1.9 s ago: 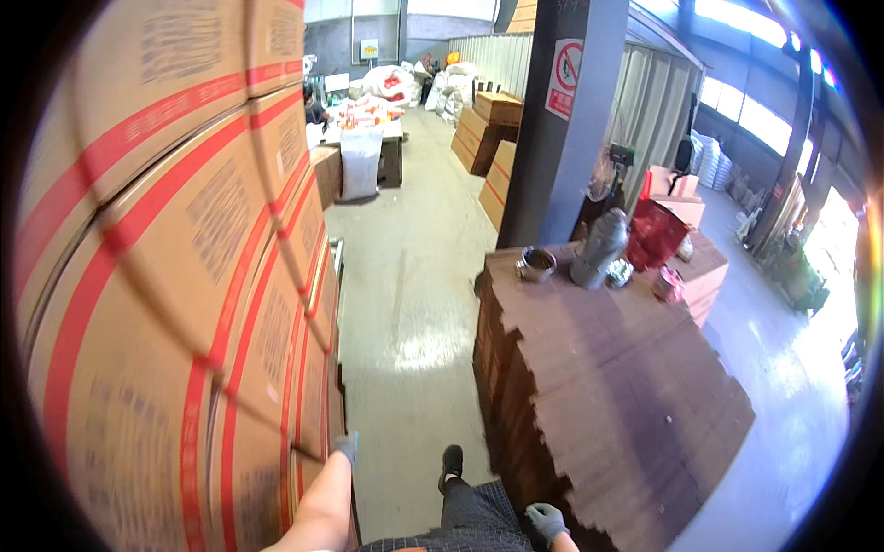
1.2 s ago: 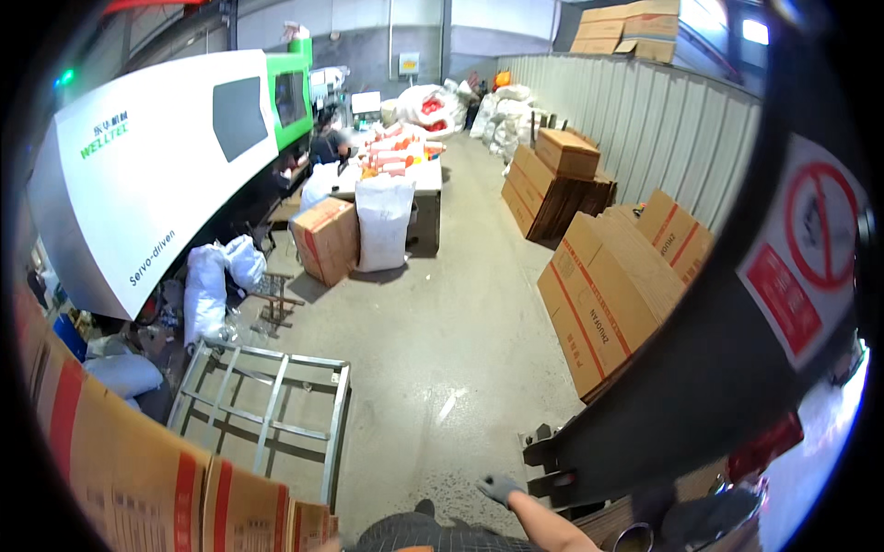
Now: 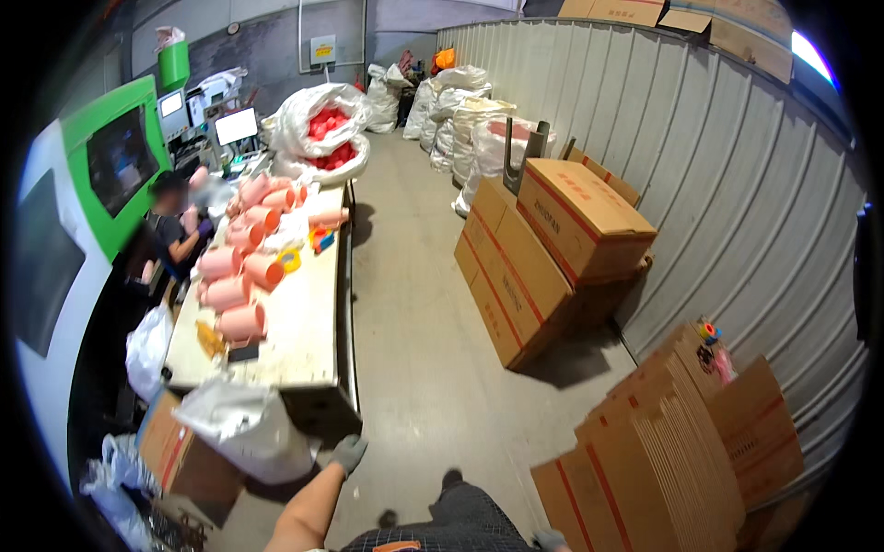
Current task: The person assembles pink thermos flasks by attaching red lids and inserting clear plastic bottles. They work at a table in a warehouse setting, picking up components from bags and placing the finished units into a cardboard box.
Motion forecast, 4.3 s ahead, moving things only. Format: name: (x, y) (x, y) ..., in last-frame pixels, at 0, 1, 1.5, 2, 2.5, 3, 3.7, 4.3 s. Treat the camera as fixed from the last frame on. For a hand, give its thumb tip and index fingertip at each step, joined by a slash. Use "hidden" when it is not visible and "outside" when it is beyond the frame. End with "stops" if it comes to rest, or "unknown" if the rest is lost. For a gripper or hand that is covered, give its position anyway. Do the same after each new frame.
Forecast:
white sack of red lids with black centers: (500, 156) (500, 156) (500, 156) (502, 113) (473, 102) (440, 104) (403, 104) (408, 127)
left hand: (366, 442)/(362, 444) (430, 188)/(425, 191) (481, 132)/(484, 122) (485, 149)/(485, 152) (464, 136)/(465, 138) (432, 144)/(432, 146) (420, 147)/(415, 150) (411, 170)/(392, 171)
right hand: (530, 524)/(534, 525) (489, 210)/(497, 219) (501, 136)/(513, 126) (488, 154)/(494, 157) (474, 147)/(475, 148) (449, 147)/(455, 151) (435, 136)/(434, 140) (458, 157)/(458, 158)

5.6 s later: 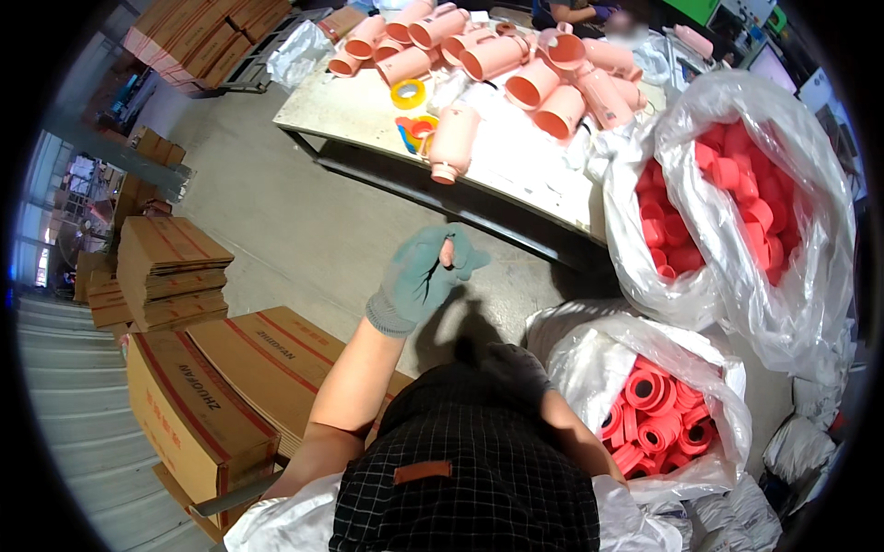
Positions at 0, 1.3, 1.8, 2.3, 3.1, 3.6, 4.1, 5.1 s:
sealed cardboard box with red print: (193, 411) (184, 429) (172, 410) (187, 379) (248, 242) (325, 233) (364, 247) (347, 242)
left hand: (453, 252)/(446, 273) (230, 467)/(239, 476) (195, 380)/(198, 397) (189, 453)/(203, 449) (183, 260)/(185, 269) (308, 300)/(299, 288) (327, 333)/(324, 338) (323, 294)/(331, 285)
right hand: (487, 365)/(490, 349) (267, 352)/(265, 344) (193, 322)/(196, 319) (180, 348)/(193, 331) (273, 279)/(299, 263) (314, 309)/(338, 298) (404, 257)/(441, 255) (352, 292)/(359, 296)

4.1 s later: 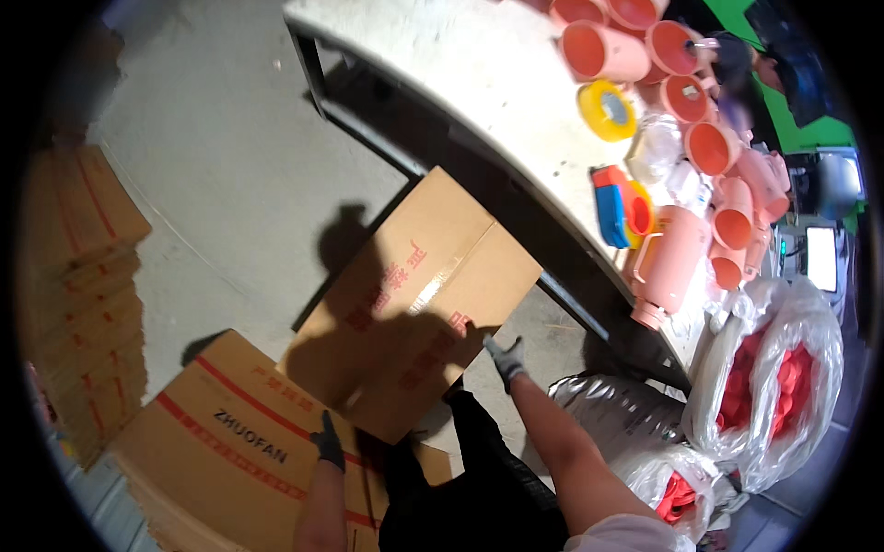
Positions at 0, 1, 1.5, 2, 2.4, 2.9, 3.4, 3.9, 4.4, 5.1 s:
sealed cardboard box with red print: (412, 304) (371, 278) stops
green plastic stool: outside outside outside outside outside outside outside outside (555, 429) (566, 365)
left hand: (334, 416)/(323, 414) (393, 437)/(408, 426) (383, 421)/(412, 402) (456, 154)/(452, 159) (402, 448)/(396, 443) outside outside outside (571, 421)/(552, 415) (406, 537)/(404, 532)
right hand: (481, 340)/(520, 338) (418, 408)/(422, 407) (406, 443)/(391, 452) (658, 452)/(640, 450) (602, 399)/(584, 396) outside outside (665, 523)/(638, 531) (617, 449)/(600, 438) (540, 443)/(544, 425)

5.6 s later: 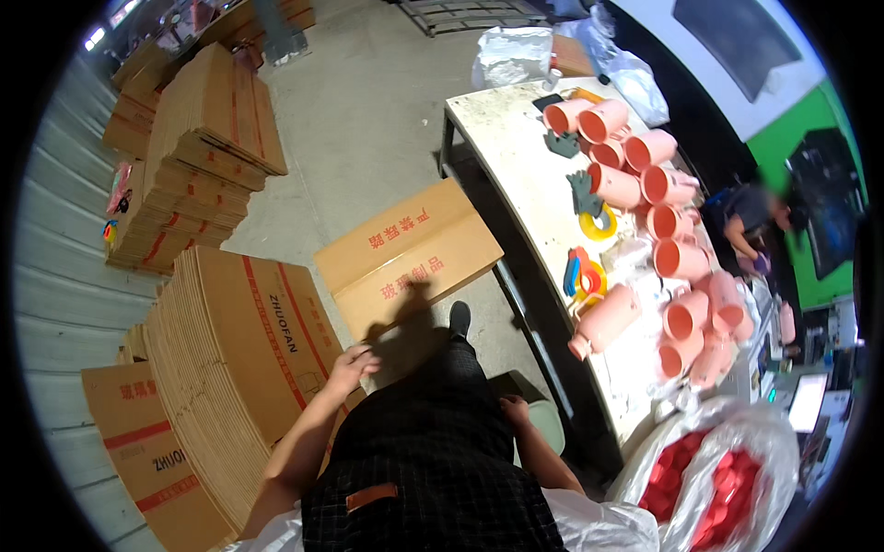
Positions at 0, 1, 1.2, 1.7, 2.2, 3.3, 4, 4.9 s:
folding cardboard carton with flaps: (269, 345) (257, 378) (267, 377) (179, 457) (168, 438) (366, 120) (365, 147) (392, 219)
left hand: (366, 352)/(370, 349) (326, 440)/(301, 452) (324, 452)/(306, 452) (213, 500)/(206, 502) (281, 535)/(269, 523) (313, 276)/(308, 233) (272, 207)/(275, 180) (342, 218)/(333, 177)
right hand: (498, 399)/(501, 397) (485, 321)/(484, 318) (415, 353)/(412, 349) (236, 380)/(232, 337) (251, 279)/(226, 225) (462, 276)/(454, 236) (542, 217)/(551, 216) (413, 295)/(422, 264)

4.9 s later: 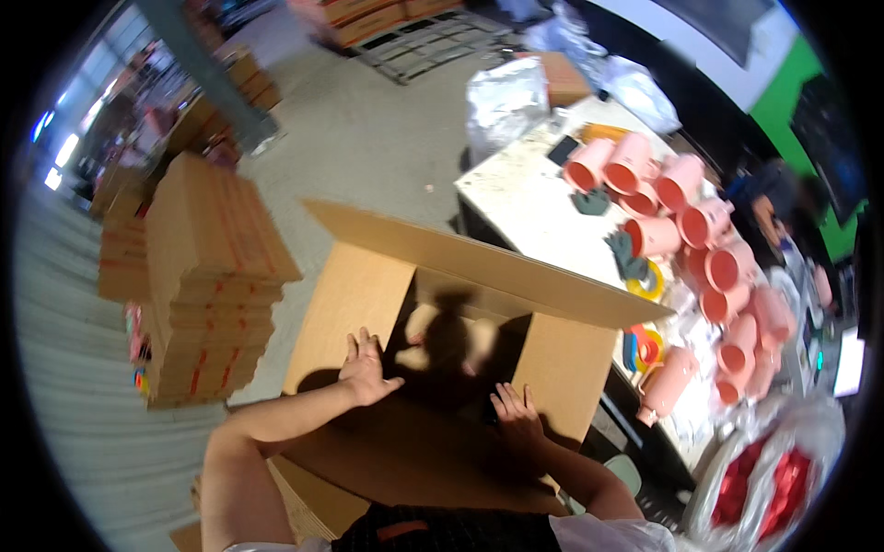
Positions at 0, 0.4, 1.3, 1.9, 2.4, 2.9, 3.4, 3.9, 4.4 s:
folding cardboard carton with flaps: (449, 366) (472, 333) (457, 377) (414, 366) (414, 366) (414, 366) (445, 351) (457, 372) (444, 384)
blue and orange tape dispenser: (641, 348) (641, 348) (653, 329) (456, 386) (450, 389) (336, 342) (332, 332) (626, 416) (616, 314)
left hand: (398, 382)/(370, 337) (402, 424)/(412, 382) (389, 397)/(378, 359) (405, 357)/(414, 355) (425, 370)/(414, 370) (300, 309)/(294, 308) (327, 291)/(323, 296) (311, 289)/(293, 294) (289, 305)/(276, 313)
right hand: (489, 425)/(491, 395) (501, 333)/(526, 279) (648, 340)/(654, 340) (469, 383)/(474, 369) (463, 388)/(467, 371) (359, 353)/(355, 321) (351, 369)/(341, 326) (617, 438)/(616, 407) (605, 336)/(612, 313)

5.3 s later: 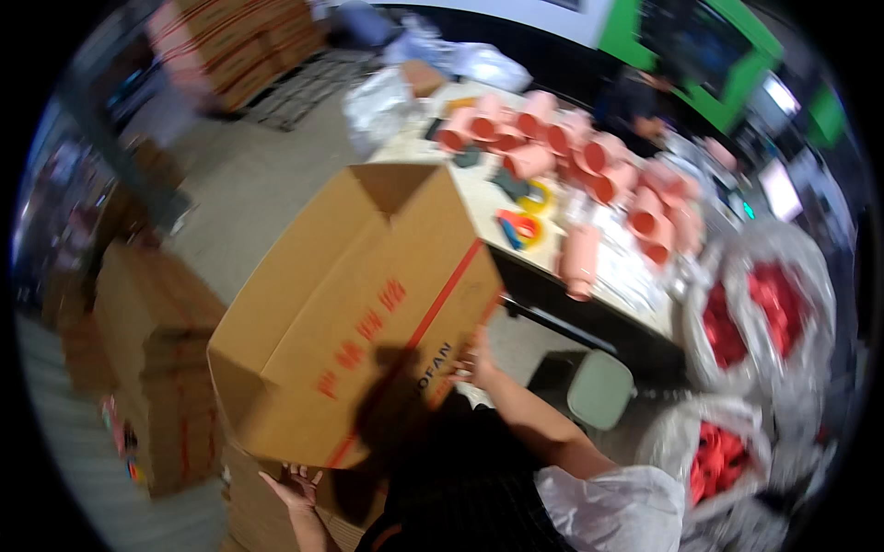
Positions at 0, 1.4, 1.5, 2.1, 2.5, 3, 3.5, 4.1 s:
white sack of red lids with black centers: (707, 462) (707, 462) (707, 462) (707, 462) (702, 450) (696, 439) (693, 416) (688, 397)
green plastic stool: (587, 388) (569, 385) (563, 395) hidden hidden hidden hidden hidden
folding cardboard carton with flaps: (359, 317) (414, 287) stops
left hand: (261, 467)/(288, 456) (565, 387)/(567, 367) (563, 391)/(564, 376) (618, 365)/(621, 353) (674, 415)/(684, 417) (644, 403)/(653, 398) (653, 381)/(665, 364) (476, 353)/(475, 324)
right hand: (478, 326)/(465, 342) (565, 400)/(587, 397) (557, 404)/(570, 402) (674, 427)/(694, 425) (659, 457)/(666, 455) (636, 459)/(639, 453) (617, 441)/(623, 440) (570, 338)/(561, 326)

